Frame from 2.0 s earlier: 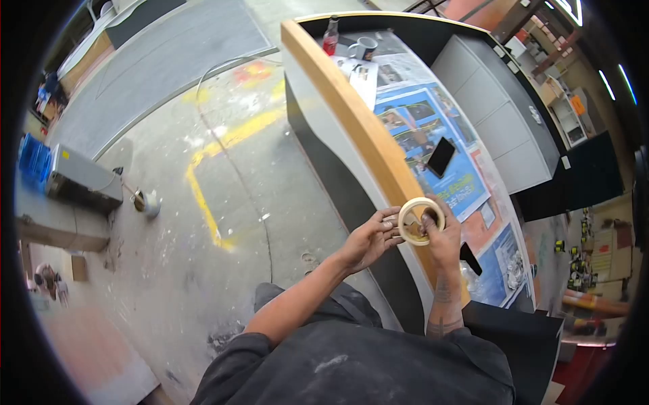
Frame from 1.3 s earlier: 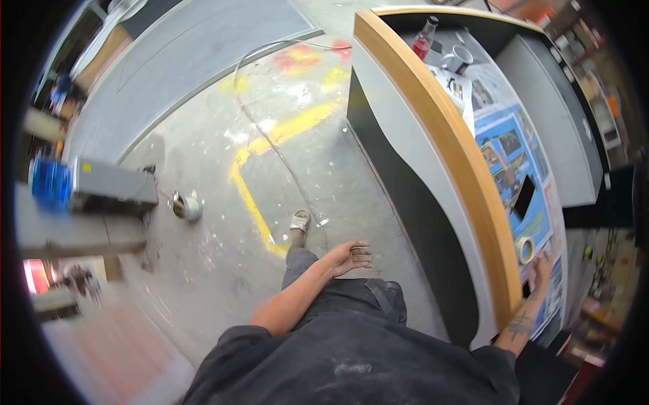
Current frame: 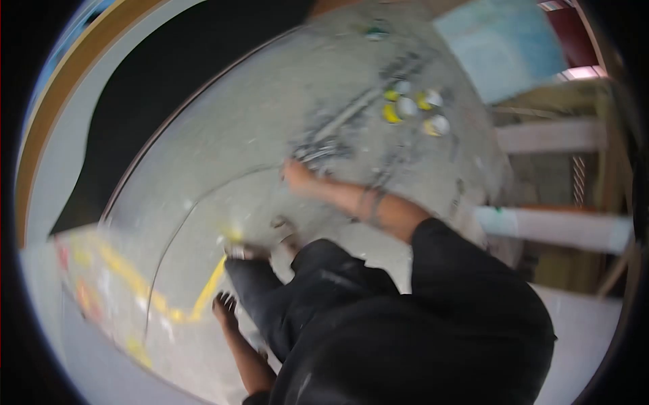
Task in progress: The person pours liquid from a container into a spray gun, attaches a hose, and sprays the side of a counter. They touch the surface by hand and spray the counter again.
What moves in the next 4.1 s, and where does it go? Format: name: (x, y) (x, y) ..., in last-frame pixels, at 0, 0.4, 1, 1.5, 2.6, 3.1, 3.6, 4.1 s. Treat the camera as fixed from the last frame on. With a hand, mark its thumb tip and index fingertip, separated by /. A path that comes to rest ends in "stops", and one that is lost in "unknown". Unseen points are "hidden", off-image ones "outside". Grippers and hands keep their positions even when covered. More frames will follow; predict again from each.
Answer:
metal spray gun with cup: (319, 152) (319, 152) (319, 152) (331, 143) (286, 388) (275, 399) (282, 394) (293, 390)
round paint-stained cup lid: hidden hidden (345, 149) (344, 148) (285, 356) (271, 394) outside (281, 380)
long air hose: (195, 206) (195, 206) (195, 206) (220, 187) (216, 352) (205, 363) (215, 365) (231, 376)
left hand: (214, 300)/(219, 294) (258, 276)/(261, 276) (321, 236)/(324, 238) (318, 223)/(321, 224) (298, 350)/(295, 348) (290, 365)/(287, 361) (291, 366)/(289, 364) (300, 371)/(298, 368)
right hand: (285, 182)/(275, 177) (324, 222)/(321, 219) (325, 183)/(323, 181) (322, 148)/(323, 151) (315, 354)/(299, 350) (281, 384)/(270, 386) (265, 396)/(260, 394) (275, 364)/(281, 365)

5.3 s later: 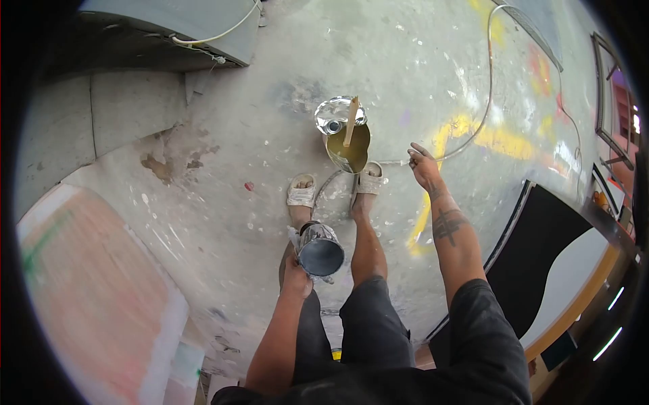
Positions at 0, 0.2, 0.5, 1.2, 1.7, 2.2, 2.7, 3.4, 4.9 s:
metal spray gun with cup: (315, 251) (329, 244) (357, 243) (351, 235) (346, 231) (344, 223) (356, 189) (377, 142) (381, 150)
long air hose: (481, 127) (486, 120) (490, 116) (485, 109) (468, 107) (471, 113) (495, 58) (451, 166) (463, 167)
open paint can with stir stick: (346, 140) (346, 140) (346, 140) (346, 140) (349, 145) (358, 138) (401, 93) (466, 33) (472, 44)
left hand: (314, 260)/(312, 245) (330, 250)/(327, 236) (354, 249)/(351, 238) (351, 241)/(349, 231) (345, 239)/(343, 230) (342, 232)/(340, 225) (354, 205)/(353, 201) (376, 164)/(373, 162) (377, 179)/(376, 173)
right hand: (410, 155)/(410, 144) (411, 149)/(411, 137) (415, 146)/(416, 130) (366, 133)/(373, 116) (350, 135)/(350, 131) (369, 127)/(370, 121) (430, 90)/(441, 79) (534, 59)/(542, 44) (543, 96)/(542, 82)

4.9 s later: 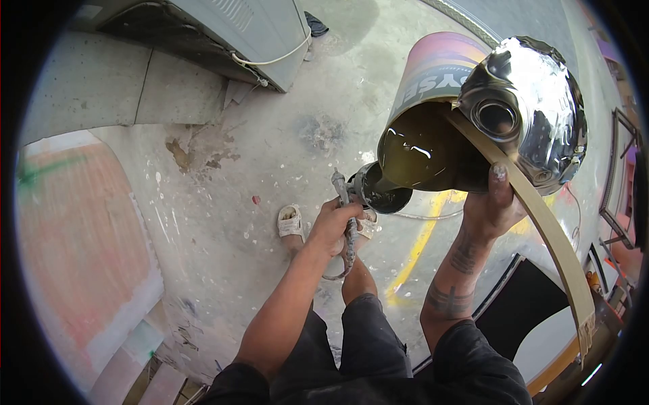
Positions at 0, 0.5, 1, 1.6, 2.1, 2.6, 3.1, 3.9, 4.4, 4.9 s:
metal spray gun with cup: (369, 190) (368, 192) (349, 204) (306, 226) (297, 243) (310, 262) (420, 340) (532, 396) (527, 404) outside
long air hose: (431, 218) (431, 219) (412, 216) (422, 166) (414, 169) (436, 231) (502, 316) (525, 393) (555, 398) outside
open paint can with stir stick: (446, 122) (443, 123) (413, 127) (334, 147) (312, 153) (336, 143) stops
left hand: (360, 211)/(360, 207) (359, 214)/(360, 210) (339, 224)/(340, 216) (295, 233)/(298, 224) (286, 249)/(292, 233) (300, 263)/(310, 253) (409, 348)/(409, 344) (524, 401)/(524, 395) outside outside
right hand: (488, 164)/(502, 155) (491, 163)/(507, 156) (465, 126)/(463, 114) (353, 144)/(357, 138) (327, 151)/(331, 143) (362, 223)/(364, 214) (383, 328)/(384, 327) (360, 387)/(359, 385) outside/(520, 398) outside/(504, 400)

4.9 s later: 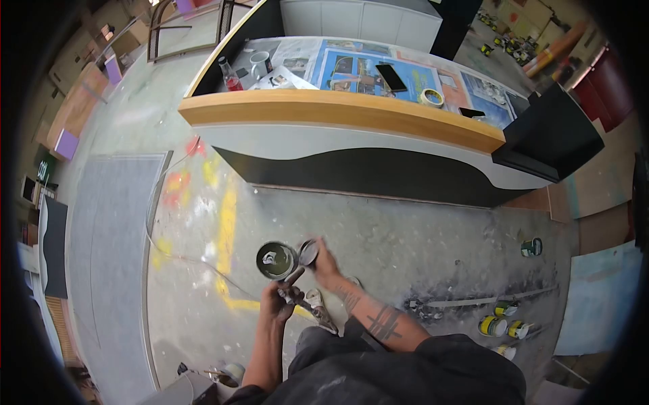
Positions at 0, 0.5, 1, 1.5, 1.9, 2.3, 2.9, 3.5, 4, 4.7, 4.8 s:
metal spray gun with cup: (278, 266) (336, 273) (357, 279) (373, 261) (389, 263) (377, 315) (391, 386) (425, 403) outside stops
round paint-stained cup lid: (307, 251) (341, 262) (371, 271) (383, 251) (403, 259) (406, 313) (414, 386) (438, 403) outside outside outside
long air hose: (208, 265) (220, 277) (229, 275) (237, 267) (240, 277) (206, 290) (218, 360) outside outside stops
left hand: (283, 284)/(290, 276) (338, 282)/(343, 278) (361, 287)/(366, 283) (371, 273)/(371, 273) (386, 278)/(389, 273) (331, 288)/(343, 289) (375, 363)/(355, 365) (417, 381)/(417, 391) (415, 400)/(423, 398) outside/(423, 397) outside/(425, 396)
right hand: (319, 238)/(304, 237) (339, 283)/(327, 266) (372, 292)/(364, 283) (412, 272)/(419, 247) (370, 294)/(376, 273) (349, 336)/(345, 319) (364, 396)/(363, 389) outside outside stops

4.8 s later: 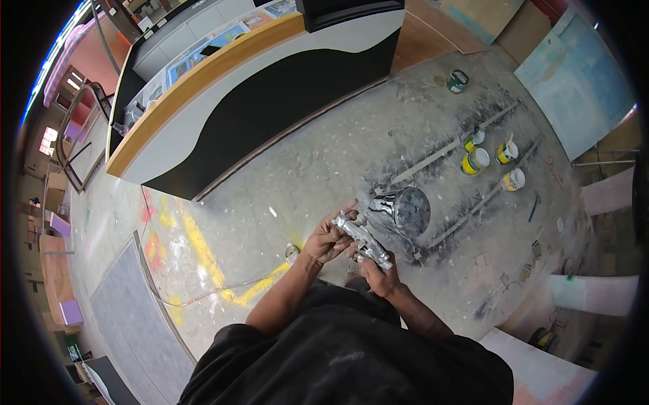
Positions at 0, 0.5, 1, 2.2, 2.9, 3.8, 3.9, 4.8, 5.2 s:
metal spray gun with cup: (377, 227) (375, 227) (371, 227) (371, 242) (472, 267) (487, 281) (488, 282) (512, 272) (508, 282)
round paint-stained cup lid: (413, 211) (411, 210) (407, 209) (395, 237) (487, 280) (492, 287) (490, 286) (516, 277) (514, 290)
long air hose: (215, 293) (215, 287) (213, 289) (216, 288) (390, 278) (394, 265) (394, 265) (400, 270) (402, 273)
left hand: (340, 230)/(352, 210) (335, 229)/(342, 212) (333, 233)/(340, 203) (341, 230)/(357, 205) (438, 230)/(449, 224) (496, 311)/(519, 293) (502, 306)/(523, 291) (526, 292)/(545, 278) (519, 306)/(540, 293)
right hand: (361, 260)/(354, 254) (357, 261)/(349, 256) (353, 261)/(347, 256) (351, 260)/(348, 254) (449, 261)/(452, 257) (460, 266)/(466, 265) (459, 266)/(466, 264) (441, 266)/(456, 262) (445, 268)/(455, 263)

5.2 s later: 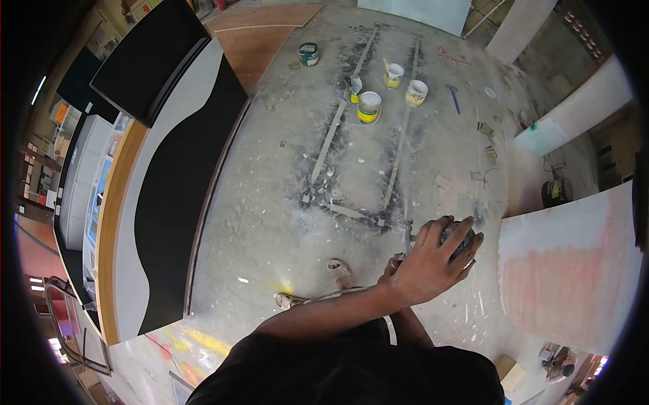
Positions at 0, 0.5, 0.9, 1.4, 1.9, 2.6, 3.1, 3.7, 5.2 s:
metal spray gun with cup: (444, 236) (448, 237) (444, 229) (428, 238) (420, 216) (204, 309) (175, 354) (157, 328) (154, 249)
round paint-stained cup lid: (457, 238) (459, 238) (455, 230) (451, 227) (443, 197) (198, 299) (167, 347) (148, 318) (143, 233)
long air hose: (335, 295) (306, 300) (336, 298) (373, 293) (304, 319) (224, 378) (230, 400) (221, 389) (205, 361)
left hand: (465, 264)/(480, 237) (468, 262)/(483, 235) (470, 268)/(476, 222) (375, 275)/(366, 255) (336, 307)/(334, 305) (244, 378)/(248, 383) (245, 402)/(250, 404) (238, 395)/(243, 399) (220, 359)/(223, 366)
right hand: (374, 262)/(383, 248) (390, 261)/(393, 250) (395, 261)/(395, 252) (394, 257)/(396, 250) (384, 234)/(386, 221) (214, 326)/(214, 322) (187, 364)/(182, 359) (168, 342)/(168, 338) (163, 264)/(167, 267)

